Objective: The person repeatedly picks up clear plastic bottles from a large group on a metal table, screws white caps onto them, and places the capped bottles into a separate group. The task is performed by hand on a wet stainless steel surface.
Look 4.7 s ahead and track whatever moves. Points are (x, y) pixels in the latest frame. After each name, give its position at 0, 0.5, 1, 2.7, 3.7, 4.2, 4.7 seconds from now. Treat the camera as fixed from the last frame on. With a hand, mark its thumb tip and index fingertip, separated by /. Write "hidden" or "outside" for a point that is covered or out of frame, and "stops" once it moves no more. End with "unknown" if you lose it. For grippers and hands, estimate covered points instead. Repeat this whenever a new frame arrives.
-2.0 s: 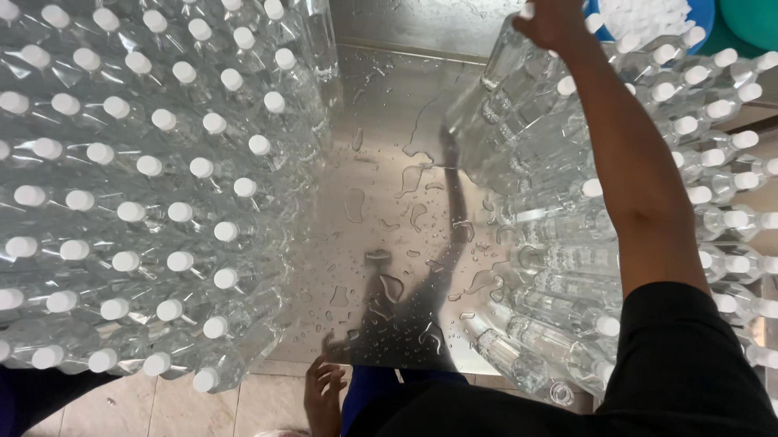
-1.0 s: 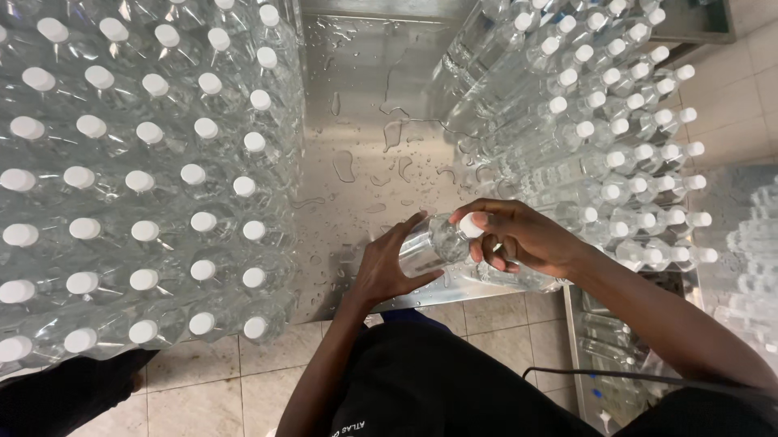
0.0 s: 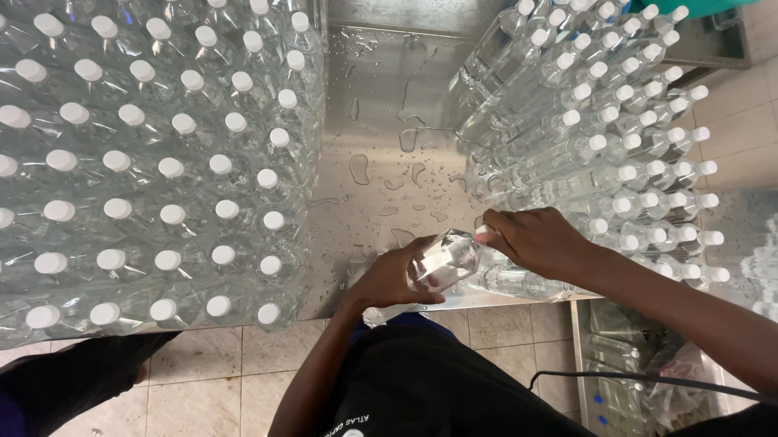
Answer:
clear capped plastic bottle: (438, 266) (411, 291) (415, 288) (349, 15) stops
clear capped plastic bottle: hidden hidden hidden hidden (425, 184) (449, 236) (451, 252)
left hand: (439, 303)/(438, 240) (416, 324)/(442, 267) (403, 326)/(440, 295) (391, 242)/(372, 220) (441, 230)/(401, 161) (452, 270)/(439, 214) (449, 290)/(443, 234)
right hand: (482, 241)/(494, 230) (466, 252)/(487, 260) (480, 266)/(482, 250) unknown

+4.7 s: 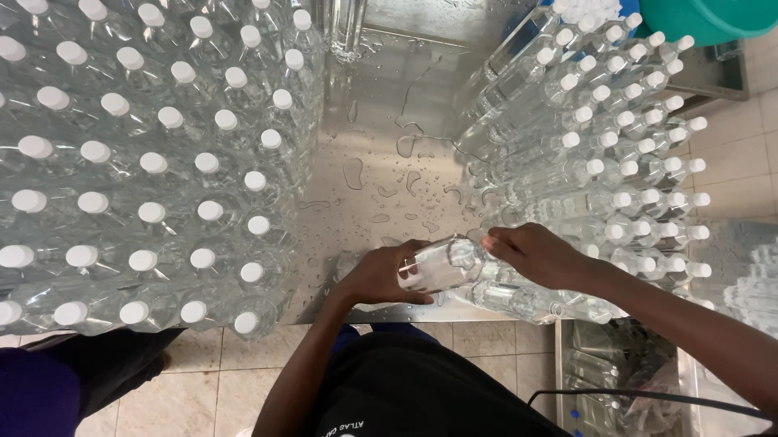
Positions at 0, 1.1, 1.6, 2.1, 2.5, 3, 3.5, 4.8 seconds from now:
clear capped plastic bottle: (438, 266) (423, 241) (383, 127) (335, 39) stops
clear capped plastic bottle: hidden hidden hidden hidden (510, 96) (467, 115) (423, 221) (432, 284)
left hand: (432, 306)/(431, 247) (433, 253)/(430, 209) (405, 181)/(354, 143) (406, 257)/(383, 222) (396, 263)/(381, 233) (437, 240)/(411, 195) (432, 255)/(419, 202) (433, 308)/(456, 268)
right hand: (492, 247)/(503, 259) (466, 195)/(493, 209) (382, 92)/(385, 88) (334, 19)/outside (530, 63)/(548, 59) (478, 111)/(500, 98) (463, 206)/(466, 182) (499, 270)/(503, 238)

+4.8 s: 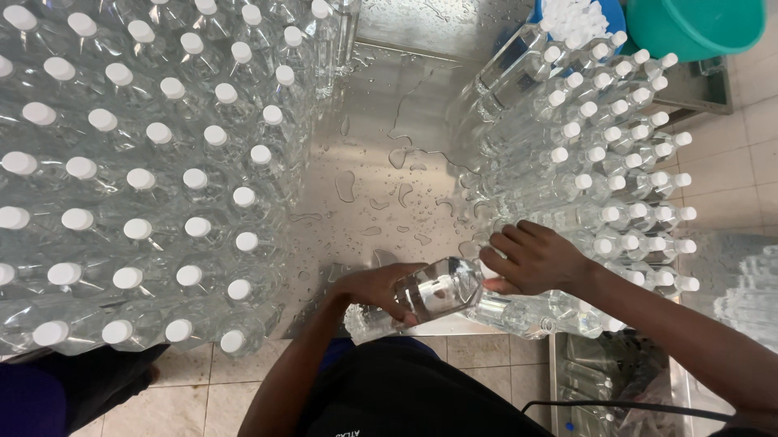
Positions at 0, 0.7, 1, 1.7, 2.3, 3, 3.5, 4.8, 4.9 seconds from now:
clear capped plastic bottle: (419, 297) (404, 241) (389, 181) (329, 99) stops
clear capped plastic bottle: hidden hidden hidden hidden (478, 143) (434, 275) (447, 282) stops
white bottle cap: hidden hidden hidden hidden (505, 127) (455, 272) hidden hidden hidden
left hand: (418, 323)/(443, 282) (412, 259)/(417, 213) (397, 209)/(360, 168) (387, 264)/(366, 229) (424, 260)/(408, 221) (434, 299)/(433, 250) (441, 309)/(447, 260) (451, 306)/(437, 257) (452, 307)/(437, 257)
right hand: (485, 285)/(489, 252) (456, 206)/(459, 222) (383, 147)/(391, 141) (460, 91)/(465, 80) (495, 134)/(503, 120) (456, 281)/(457, 271) (451, 299)/(459, 267) (485, 328)/(527, 318) (487, 322)/(527, 316)

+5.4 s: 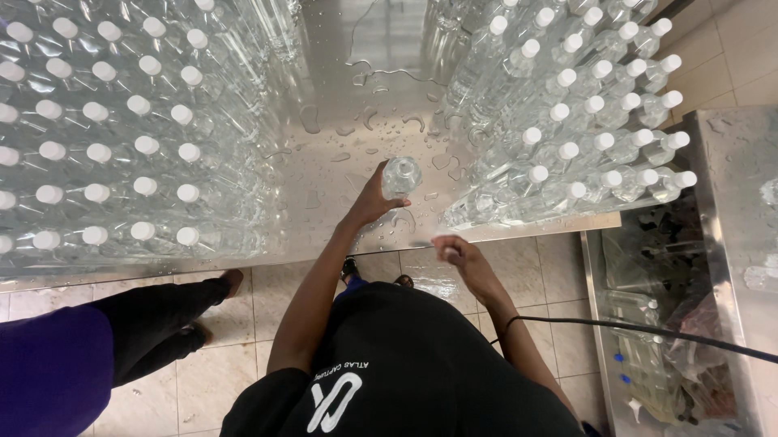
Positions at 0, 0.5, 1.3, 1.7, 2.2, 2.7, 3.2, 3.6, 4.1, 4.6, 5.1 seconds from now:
clear uncapped plastic bottle: (469, 210) (479, 205) (447, 234) (418, 246) (413, 240) (461, 240) (469, 235) (457, 220) (470, 199) stops
white bottle cap: (447, 250) hidden hidden hidden hidden hidden hidden hidden hidden (446, 229) (401, 162)
left hand: (412, 204)/(396, 160) (407, 204)/(395, 160) (381, 185)/(381, 153) (357, 171)/(365, 183) (358, 166)/(372, 175) (359, 170)/(364, 159) (363, 167)/(370, 164) (372, 188)/(375, 156) (378, 198)/(378, 165) (349, 161)/(357, 166) (387, 160)/(389, 149)
right hand: (447, 256)/(435, 239) (450, 217)/(512, 207) (425, 243)/(452, 206) (394, 255)/(415, 223) (391, 254)/(415, 220) (427, 244)/(462, 212) (432, 239)/(465, 205) (428, 229)/(464, 200) (441, 208)/(492, 199) (438, 230)/(439, 210) (388, 170)/(399, 139)

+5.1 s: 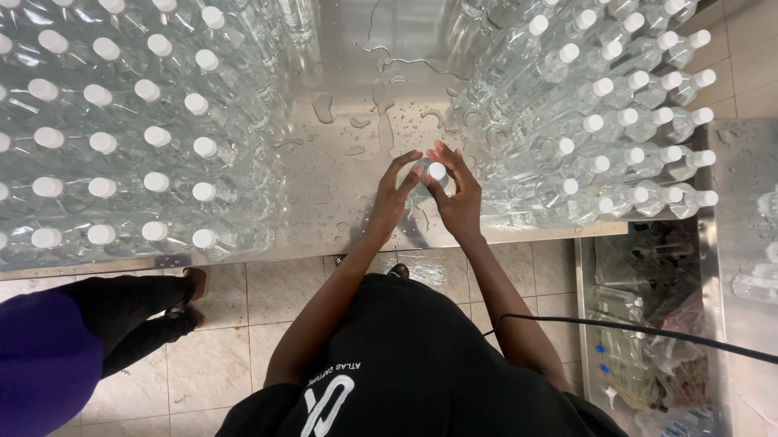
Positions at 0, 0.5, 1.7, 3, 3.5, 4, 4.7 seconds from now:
clear capped plastic bottle: (428, 178) (428, 183) (427, 183) (372, 127) (288, 25) stops
clear capped plastic bottle: hidden hidden hidden hidden hidden (509, 78) (424, 127)
white bottle cap: (436, 171) (437, 173) (444, 162) (401, 70) outside outside outside
left hand: (422, 168)/(421, 153) (432, 175)/(427, 160) (420, 209)/(419, 162) (377, 135)/(358, 85) (309, 64)/(306, 63) (348, 82)/(341, 78) (430, 149)/(406, 94)
right hand: (422, 178)/(436, 146) (444, 168)/(428, 157) (444, 179)/(452, 158) (386, 57)/(393, 70) outside (527, 39)/(541, 32) (473, 83)/(465, 59)

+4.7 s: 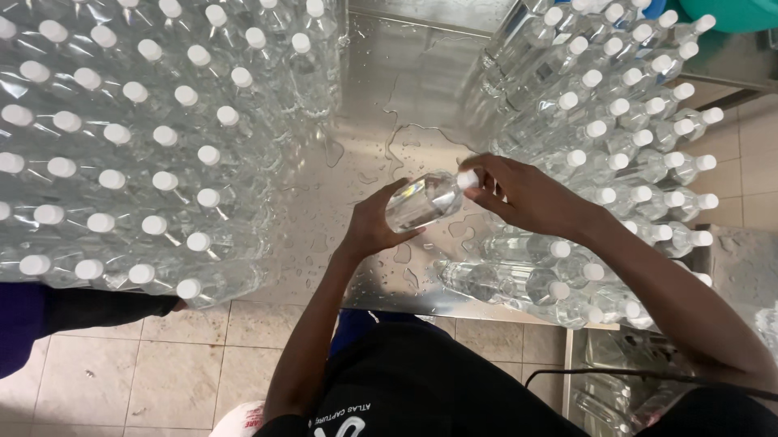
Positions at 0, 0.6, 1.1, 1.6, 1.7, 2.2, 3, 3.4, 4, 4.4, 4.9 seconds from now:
clear capped plastic bottle: (424, 203) (406, 230) (384, 244) (384, 246) (381, 250) (387, 234) (314, 156) (296, 119) stops
clear capped plastic bottle: hidden hidden hidden hidden hidden hidden hidden hidden (527, 130) (457, 156) (383, 234)
left hand: (423, 234)/(408, 179) (393, 268)/(386, 211) (373, 279)/(367, 223) (367, 286)/(363, 227) (361, 297)/(364, 235) (365, 278)/(359, 229) (327, 171)/(287, 159) (311, 144)/(309, 146) (375, 200)/(372, 188) (439, 229)/(416, 157) (379, 273)/(382, 207)
right hand: (468, 195)/(465, 168) (443, 213)/(465, 215) (429, 223)/(450, 245) (422, 226)/(448, 241) (419, 244)/(433, 227) (410, 190)/(429, 210) (295, 126)/(317, 124) (325, 111)/(331, 99) (549, 103)/(563, 101) (479, 150)/(492, 135) (424, 233)/(435, 207)

